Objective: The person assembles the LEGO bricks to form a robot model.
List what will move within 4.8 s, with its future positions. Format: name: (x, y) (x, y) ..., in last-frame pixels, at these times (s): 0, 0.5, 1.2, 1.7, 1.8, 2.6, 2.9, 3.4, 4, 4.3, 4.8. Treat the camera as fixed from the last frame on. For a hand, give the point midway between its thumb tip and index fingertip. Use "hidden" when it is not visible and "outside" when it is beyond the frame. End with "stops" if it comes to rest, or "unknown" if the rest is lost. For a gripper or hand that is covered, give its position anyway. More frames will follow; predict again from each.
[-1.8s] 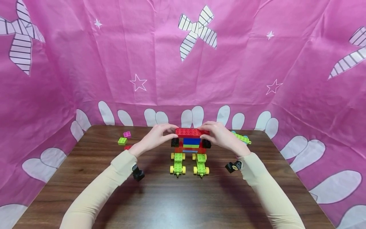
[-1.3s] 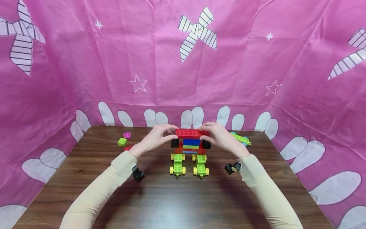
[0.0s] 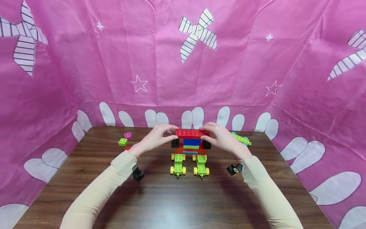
red 2x4 brick: (128, 148) (128, 148) (128, 148) (128, 148) (128, 148) (141, 150) (147, 148) (149, 148) (148, 148) (148, 147) (149, 141)
left hand: (182, 135) (182, 134) (165, 136) (146, 144) (144, 145) (147, 149) (152, 149) (150, 150) (146, 151) (146, 148) (146, 142)

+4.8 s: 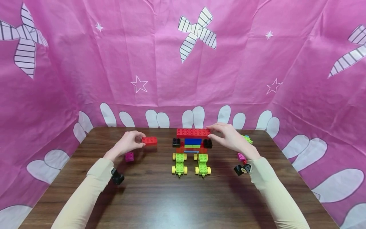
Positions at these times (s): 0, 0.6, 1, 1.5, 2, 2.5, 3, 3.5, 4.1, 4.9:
red 2x4 brick: (149, 141) (150, 134) (156, 130) (166, 125) (178, 125) (184, 125) (189, 126) (192, 127) (194, 128) (195, 129)
left hand: (147, 142) (148, 136) (153, 131) (164, 127) (176, 126) (182, 126) (187, 127) (191, 128) stops

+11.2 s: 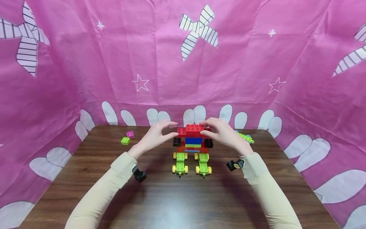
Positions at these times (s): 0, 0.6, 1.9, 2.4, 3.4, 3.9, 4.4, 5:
pink 2x2 brick: hidden hidden (131, 154) (131, 154) (137, 150) (145, 143) (153, 136) (162, 130)
left hand: (181, 130) (168, 136) (136, 153) (133, 155) (140, 151) (149, 145) (156, 139) (165, 131)

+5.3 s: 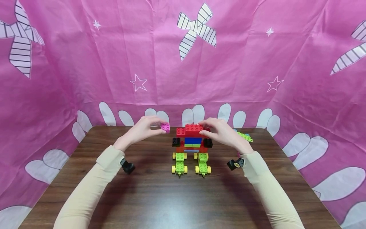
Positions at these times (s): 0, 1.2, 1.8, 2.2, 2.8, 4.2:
pink 2x2 brick: (165, 128) (175, 127) stops
left hand: (169, 129) (179, 128) (181, 129) stops

